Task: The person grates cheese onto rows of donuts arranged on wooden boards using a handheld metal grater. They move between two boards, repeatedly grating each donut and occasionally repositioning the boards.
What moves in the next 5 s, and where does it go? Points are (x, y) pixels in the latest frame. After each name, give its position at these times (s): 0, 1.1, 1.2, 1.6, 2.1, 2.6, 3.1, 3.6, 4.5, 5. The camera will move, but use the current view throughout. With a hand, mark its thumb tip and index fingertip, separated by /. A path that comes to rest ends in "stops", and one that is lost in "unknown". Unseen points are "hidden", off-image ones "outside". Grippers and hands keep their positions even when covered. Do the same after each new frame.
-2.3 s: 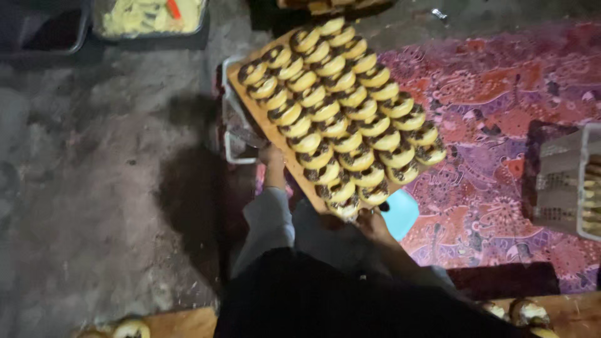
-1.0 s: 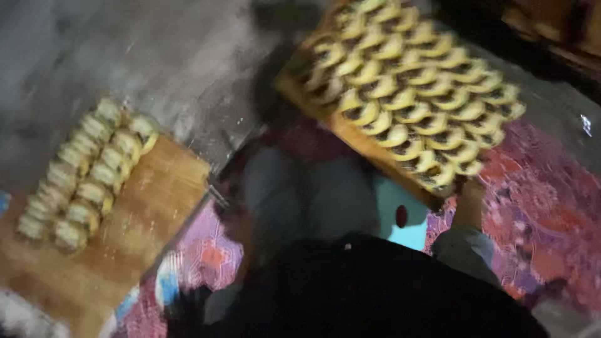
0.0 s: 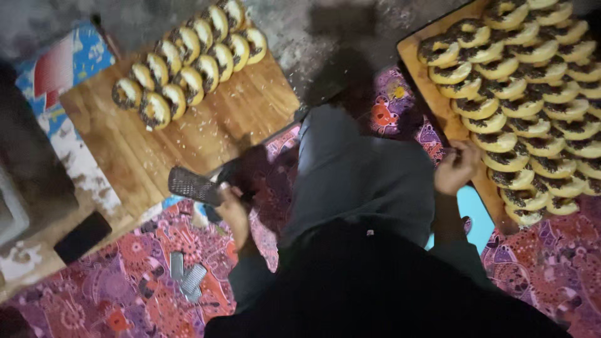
handheld metal grater: (193, 185) outside outside (347, 69) (340, 94) (344, 96) (348, 99) (428, 110) (523, 233) (536, 224)
black plastic bag: (228, 191) (339, 45) (341, 38) (338, 33) (336, 39) (333, 30) (330, 50) stops
small piece of cheese: hidden hidden hidden hidden (342, 51) (347, 45) (401, 21) (502, 146) (563, 241) (574, 223)
left hand: (223, 185)/(236, 192) (326, 14)/(321, 17) (331, 17)/(331, 11) (326, 65)/(328, 65) (324, 85)/(321, 83) (321, 88)/(320, 89) (323, 92)/(320, 92) (407, 127)/(388, 140) (501, 236)/(492, 238) (518, 234)/(513, 236)
right hand: (456, 152)/(455, 144) (355, 70)/(346, 47) (353, 63)/(351, 44) (367, 52)/(365, 53) (366, 48)/(368, 46) (353, 55)/(348, 38) (408, 27)/(407, 16) (514, 149)/(509, 144) (560, 247)/(578, 244) (574, 229)/(587, 219)

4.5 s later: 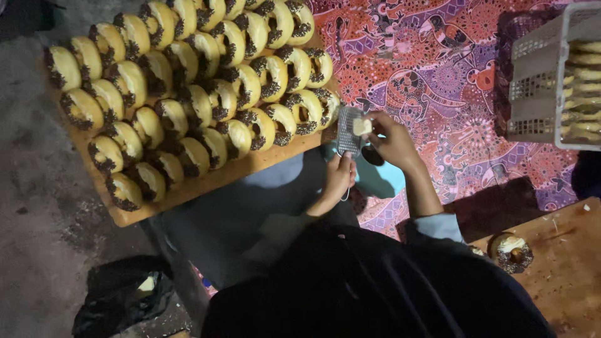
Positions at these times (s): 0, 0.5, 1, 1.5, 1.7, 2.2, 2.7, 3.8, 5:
handheld metal grater: (349, 130) (342, 116) (338, 116) (340, 124) (341, 132) (329, 164) (313, 122) (306, 138) (289, 125)
small piece of cheese: (362, 126) (344, 109) (341, 106) (341, 103) (338, 103) (351, 95) hidden (312, 125) (284, 124)
left hand: (349, 153)/(350, 163) (349, 139)/(351, 143) (351, 140)/(352, 143) (350, 146)/(351, 143) (349, 157)/(352, 156) (331, 189)/(335, 191) (329, 144)/(330, 152) (316, 163)/(319, 171) (304, 147)/(308, 155)
right hand: (366, 134)/(366, 117) (350, 114)/(341, 99) (345, 112)/(339, 96) (351, 113)/(337, 97) (347, 115)/(336, 101) (352, 104)/(350, 84) (323, 121)/(311, 109) (319, 132)/(311, 114) (293, 127)/(279, 119)

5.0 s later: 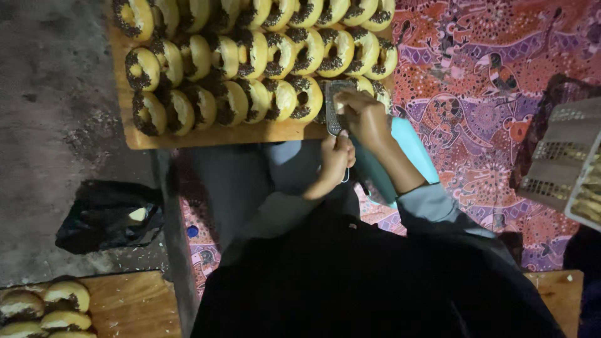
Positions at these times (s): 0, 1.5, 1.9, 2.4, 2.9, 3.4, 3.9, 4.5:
handheld metal grater: (338, 107) (324, 118) (312, 146) (295, 122) (306, 156) (297, 125) (286, 143) (289, 152)
small piece of cheese: (340, 103) (318, 96) (324, 94) (318, 92) (311, 90) (297, 99) (283, 108) hidden
left hand: (345, 133)/(347, 142) (334, 145)/(335, 151) (310, 175)/(315, 181) (308, 147)/(308, 158) (307, 183)/(311, 189) (310, 153)/(311, 161) (290, 171)/(295, 182) (294, 171)/(299, 186)
right hand: (348, 109)/(339, 97) (327, 102)/(323, 92) (328, 97)/(327, 88) (290, 108)/(284, 101) (317, 94)/(316, 84) (302, 120)/(292, 110) (287, 113)/(283, 105) (267, 105)/(260, 101)

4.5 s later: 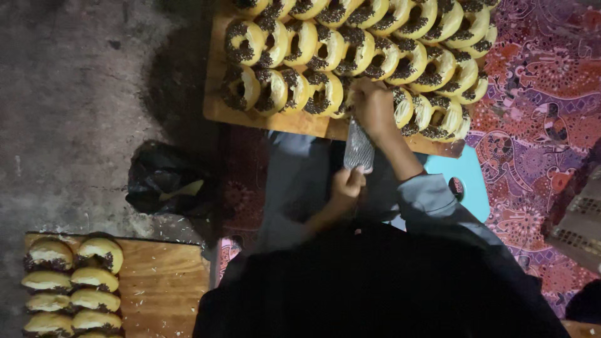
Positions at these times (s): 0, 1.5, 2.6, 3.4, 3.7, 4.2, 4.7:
handheld metal grater: (359, 146) (344, 170) (315, 104) (310, 124) (296, 97) (303, 125) (275, 100)
small piece of cheese: hidden (334, 88) hidden (304, 68) hidden hidden hidden
left hand: (360, 165)/(361, 180) (341, 196)/(342, 204) (322, 129)/(327, 134) (311, 156)/(318, 160) (306, 125)/(306, 129) (309, 149)/(311, 160) (283, 127)/(284, 135)
right hand: (357, 94)/(352, 89) (343, 91)/(337, 81) (310, 97)/(308, 90) (309, 75)/(305, 67) (292, 93)/(284, 85) (287, 86)/(283, 79) (258, 91)/(251, 85)

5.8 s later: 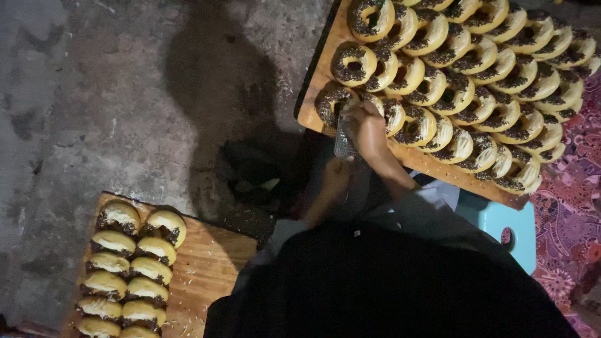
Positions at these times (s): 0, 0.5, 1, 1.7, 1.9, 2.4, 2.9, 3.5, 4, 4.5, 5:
handheld metal grater: (345, 133) (349, 110) (352, 155) (354, 190) (388, 206) (559, 216) (592, 165) (587, 173) (591, 168) stops
small piece of cheese: hidden hidden (353, 94) (465, 157) (508, 188) outside hidden hidden hidden hidden (598, 169)
left hand: (350, 159)/(351, 170) (354, 140)/(353, 151) (355, 189)/(353, 202) (348, 210)/(344, 215) (372, 223)/(362, 222) (538, 234)/(536, 237) (582, 188)/(581, 188) (581, 197)/(575, 191) (589, 192)/(589, 187) (587, 195)/(579, 198) (590, 194)/(580, 197)
right hand: (351, 120)/(345, 113) (358, 106)/(354, 100) (363, 90)/(360, 88) (476, 174)/(473, 153) (522, 201)/(517, 184) outside outside outside outside outside outside

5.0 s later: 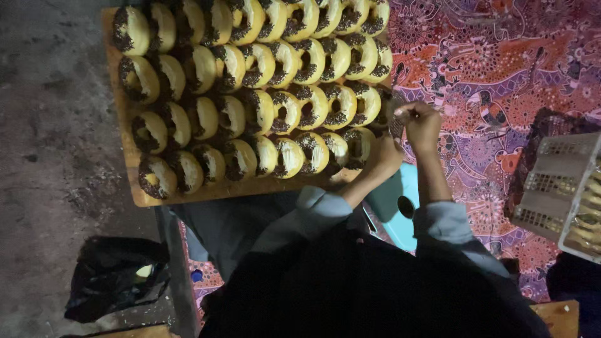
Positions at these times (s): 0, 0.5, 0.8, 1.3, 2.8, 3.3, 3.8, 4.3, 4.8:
handheld metal grater: (395, 117) (396, 115) (393, 115) (403, 115) (396, 96) (382, 48) (383, 53) (382, 50) (404, 88)
small piece of cheese: (398, 113) (407, 107) (412, 104) (422, 98) (404, 83) (397, 69) (390, 56) (384, 44) hidden
left hand: (401, 141)/(398, 146) (402, 139)/(400, 146) (396, 138)/(396, 142) (400, 142)/(396, 142) (394, 119)/(390, 127) (388, 75)/(388, 80) (387, 81)/(388, 80) (386, 77)/(385, 84) (397, 118)/(389, 123)
right hand: (409, 108)/(404, 105) (403, 107)/(400, 101) (400, 106)/(399, 101) (420, 102)/(422, 89) (403, 85)/(403, 79) (397, 44)/(391, 36) (393, 44)/(387, 38) (389, 48)/(388, 41) (427, 45)/(423, 41)

